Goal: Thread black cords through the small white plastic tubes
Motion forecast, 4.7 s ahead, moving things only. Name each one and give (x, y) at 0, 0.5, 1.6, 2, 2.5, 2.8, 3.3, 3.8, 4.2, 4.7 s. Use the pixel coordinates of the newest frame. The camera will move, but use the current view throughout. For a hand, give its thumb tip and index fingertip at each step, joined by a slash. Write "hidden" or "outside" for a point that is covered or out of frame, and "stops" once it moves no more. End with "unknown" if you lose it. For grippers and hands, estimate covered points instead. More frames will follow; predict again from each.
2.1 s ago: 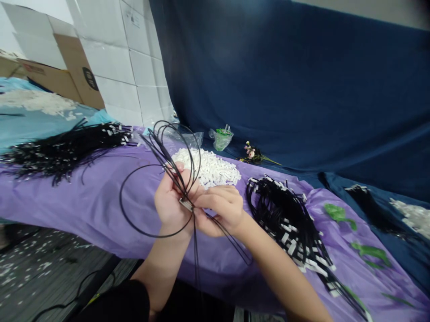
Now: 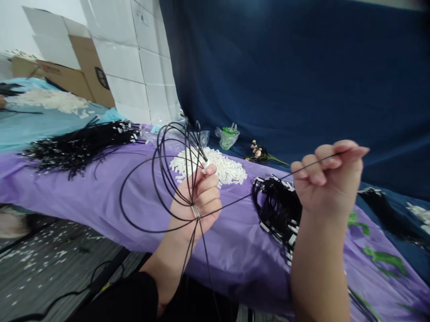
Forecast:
bunch of looped black cords with white tubes: (185, 186) (224, 179) (231, 186) (233, 188) (234, 188) (236, 189) (235, 188) (232, 184) (224, 179) (221, 175)
left hand: (203, 169)/(204, 173) (197, 156)/(203, 170) (211, 168)/(217, 182) (214, 173)/(213, 192) (216, 173)/(215, 190) (224, 173)/(221, 188) (224, 169)/(222, 185) (219, 162)/(215, 178) (197, 154)/(204, 165) (192, 156)/(199, 167)
right hand: (366, 147)/(345, 151) (399, 209)/(391, 194) (243, 181)/(239, 185) (238, 187)/(234, 189) (240, 188)/(235, 193) (241, 185)/(234, 190) (236, 180)/(233, 187) (242, 178)/(237, 175) (234, 199)/(235, 206) (227, 199)/(226, 205)

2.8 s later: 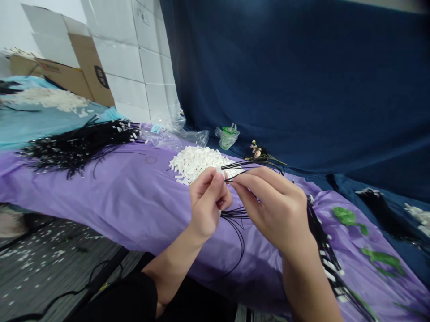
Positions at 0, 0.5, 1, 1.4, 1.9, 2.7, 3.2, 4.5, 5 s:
bunch of looped black cords with white tubes: (235, 189) (234, 188) (232, 184) (223, 179) (220, 175) (221, 176) (224, 176) (232, 183) (230, 183)
left hand: (223, 172)/(221, 188) (224, 169)/(222, 184) (218, 161)/(214, 178) (197, 154)/(204, 164) (192, 156)/(199, 167) (191, 153)/(194, 170) (199, 155)/(199, 172) (215, 165)/(216, 180) (211, 166)/(217, 177)
right hand: (241, 185)/(234, 190) (236, 180)/(232, 186) (241, 178)/(237, 175) (234, 199)/(235, 206) (226, 198)/(226, 205) (227, 198)/(220, 195) (303, 146)/(286, 153) (244, 181)/(242, 190) (244, 184)/(243, 192)

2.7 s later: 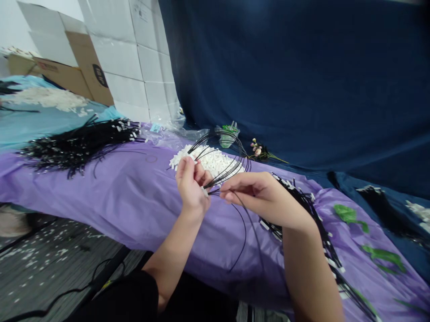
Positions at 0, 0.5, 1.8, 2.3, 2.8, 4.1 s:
bunch of looped black cords with white tubes: (221, 174) (225, 175) (233, 182) (231, 181) (233, 181) (251, 181)
left hand: (191, 152)/(194, 169) (199, 154)/(199, 170) (215, 164)/(216, 178) (212, 164)/(217, 175) (214, 166)/(221, 173) (232, 161)/(228, 178)
right hand: (228, 197)/(220, 193) (304, 143)/(287, 151) (245, 179)/(242, 188) (245, 183)/(244, 191) (247, 177)/(249, 187) (247, 171)/(246, 179)

